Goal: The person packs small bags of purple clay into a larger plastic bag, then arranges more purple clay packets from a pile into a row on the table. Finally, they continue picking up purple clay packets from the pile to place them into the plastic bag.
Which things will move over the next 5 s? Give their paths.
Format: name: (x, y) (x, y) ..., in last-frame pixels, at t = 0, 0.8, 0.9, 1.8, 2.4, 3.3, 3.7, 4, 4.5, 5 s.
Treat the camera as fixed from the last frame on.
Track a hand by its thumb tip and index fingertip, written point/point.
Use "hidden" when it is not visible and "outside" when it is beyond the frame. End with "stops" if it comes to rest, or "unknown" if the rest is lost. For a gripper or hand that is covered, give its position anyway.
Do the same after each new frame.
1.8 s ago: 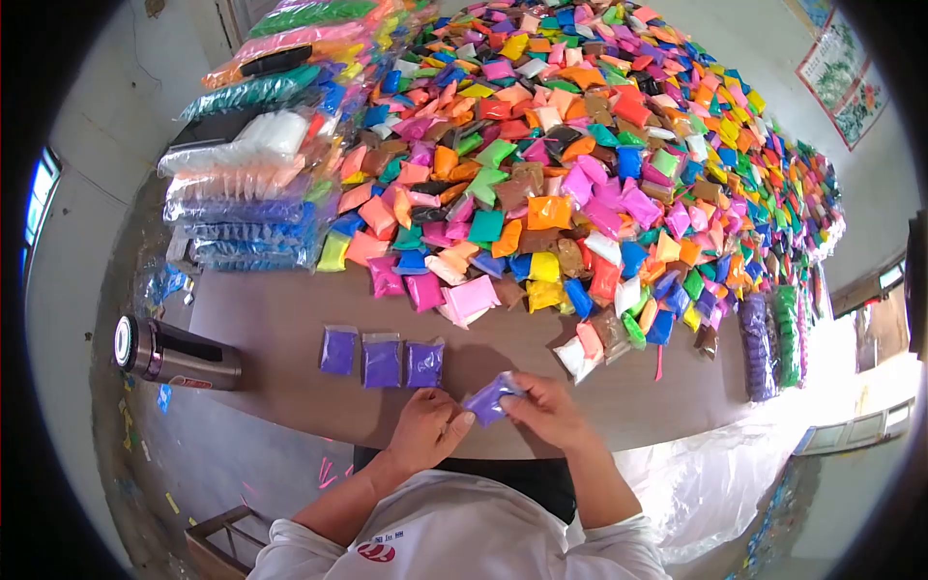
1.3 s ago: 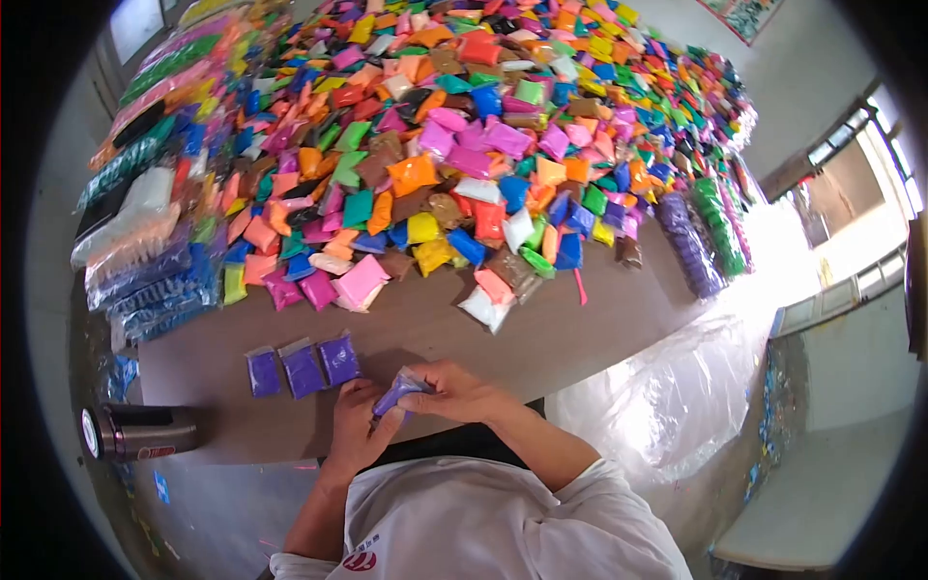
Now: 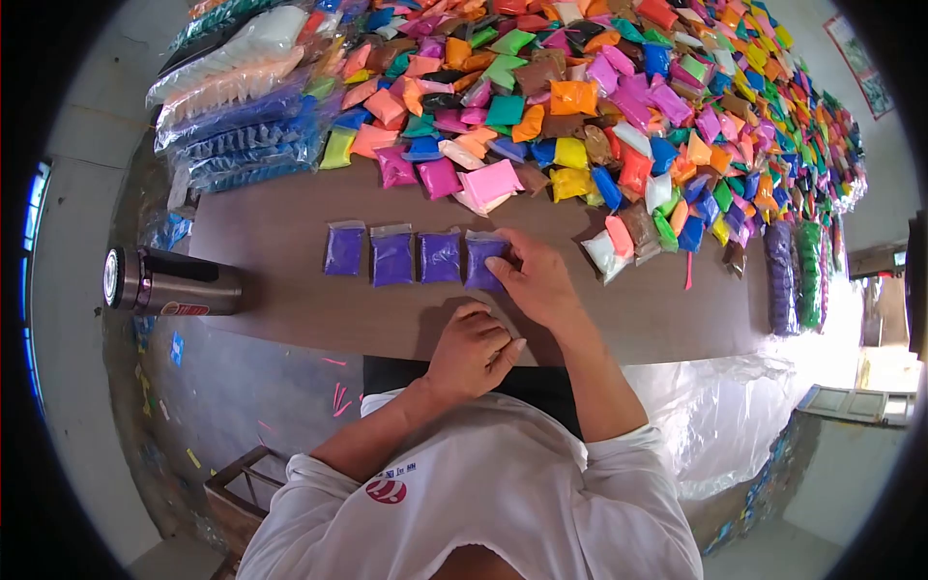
purple clay packet: (735, 219) (735, 219) (735, 219) (735, 219) (734, 234) (517, 325) (542, 303) (527, 280) (517, 266) (518, 268)
right hand: (492, 264)/(499, 234) (531, 264)/(550, 249) (579, 267)/(606, 249) (760, 239)/(759, 232) (737, 234)/(741, 228) (519, 329)/(518, 308) (554, 300)/(544, 292) (530, 279)/(531, 256) (543, 266)/(552, 258) (757, 229)/(768, 226)

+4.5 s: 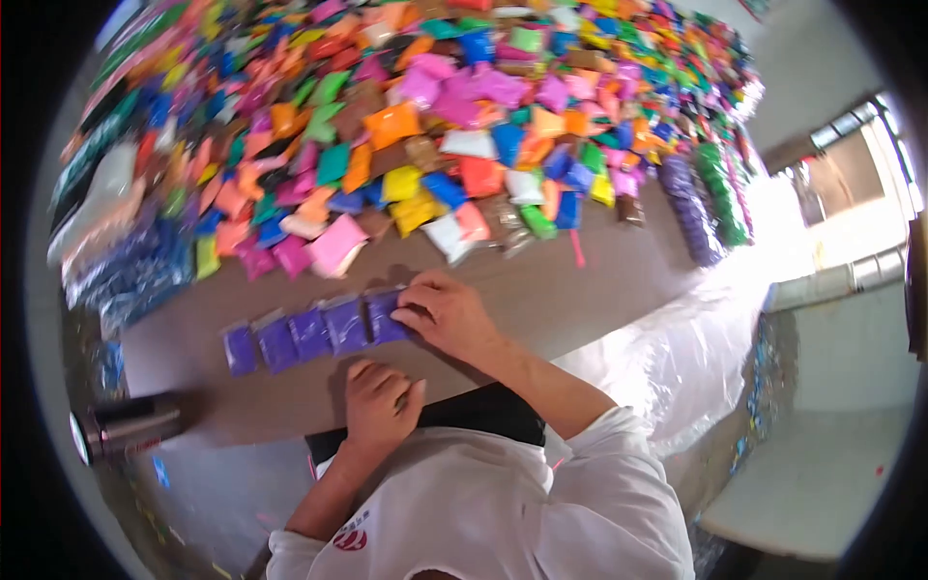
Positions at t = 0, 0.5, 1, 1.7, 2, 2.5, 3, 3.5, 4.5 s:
purple clay packet: hidden hidden hidden (680, 196) (620, 243) (596, 228) (599, 215) (600, 213) (414, 369)
purple clay packet: hidden hidden hidden (668, 218) (615, 269) stops
right hand: (407, 308)/(413, 297) (644, 174)/(655, 168) (618, 144)/(637, 147) (672, 201)/(667, 194) (613, 255)/(612, 240) (611, 234)/(628, 204) (596, 223)/(618, 198) (604, 221)/(610, 213) (416, 371)/(404, 366)

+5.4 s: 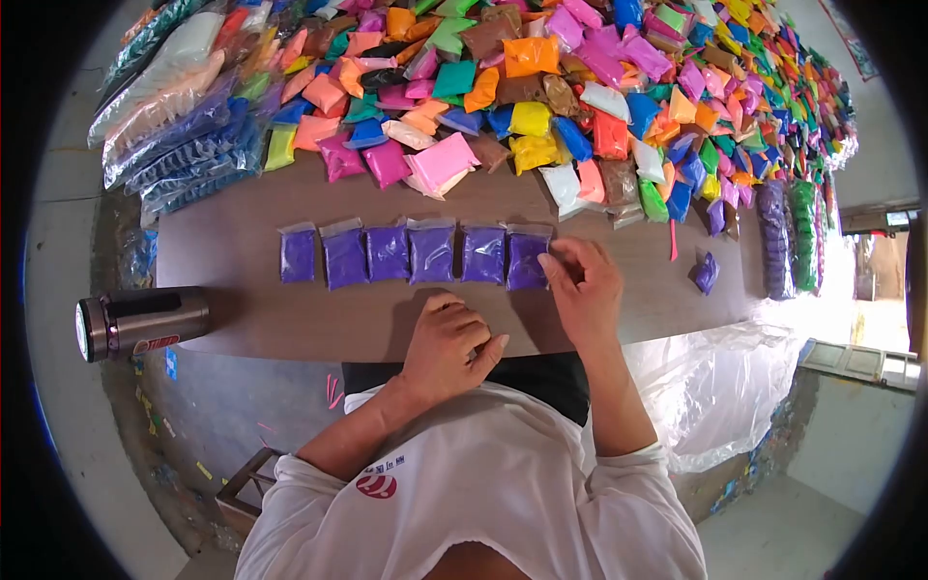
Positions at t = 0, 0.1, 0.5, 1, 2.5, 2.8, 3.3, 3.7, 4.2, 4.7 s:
purple clay packet: (705, 273) (705, 273) (705, 273) (693, 272) (586, 280) (580, 259) (570, 260) stops
left hand: (497, 340)/(476, 350) (500, 336)/(479, 346) (502, 334)/(484, 349) (503, 334)/(484, 348) (501, 345)/(479, 350) (501, 343)/(480, 348) (501, 340)/(486, 348) (501, 334)/(489, 344) (504, 321)/(492, 345) (501, 320)/(495, 340)
right hand: (542, 261)/(555, 248) (534, 260)/(542, 252) (695, 267)/(699, 268) (703, 271)/(696, 265) (594, 278)/(589, 289) (585, 255)/(594, 271) (577, 255)/(592, 264) (667, 254)/(666, 256) (766, 146)/(763, 148) (769, 123)/(765, 124)

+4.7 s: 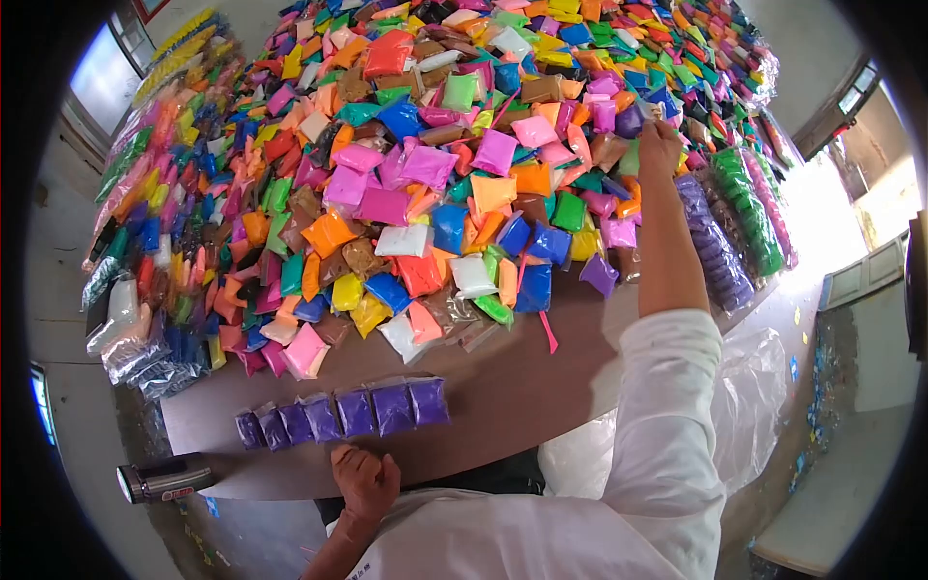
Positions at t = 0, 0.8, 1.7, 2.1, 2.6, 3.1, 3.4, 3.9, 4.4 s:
purple clay packet: (629, 122) (444, 428) (461, 419) (466, 396) stops
light purple clay packet: (599, 274) (599, 274) (599, 274) (599, 274) (599, 274) (620, 244) (612, 259) hidden hidden
right hand: (643, 117)/(643, 120) (457, 414)/(456, 405) (461, 424)/(463, 417) (466, 401)/(483, 383) (575, 328)/(592, 307) (629, 250)/(629, 225) (563, 155)/(584, 118) (569, 214)/(583, 185) (625, 210)/(627, 196)

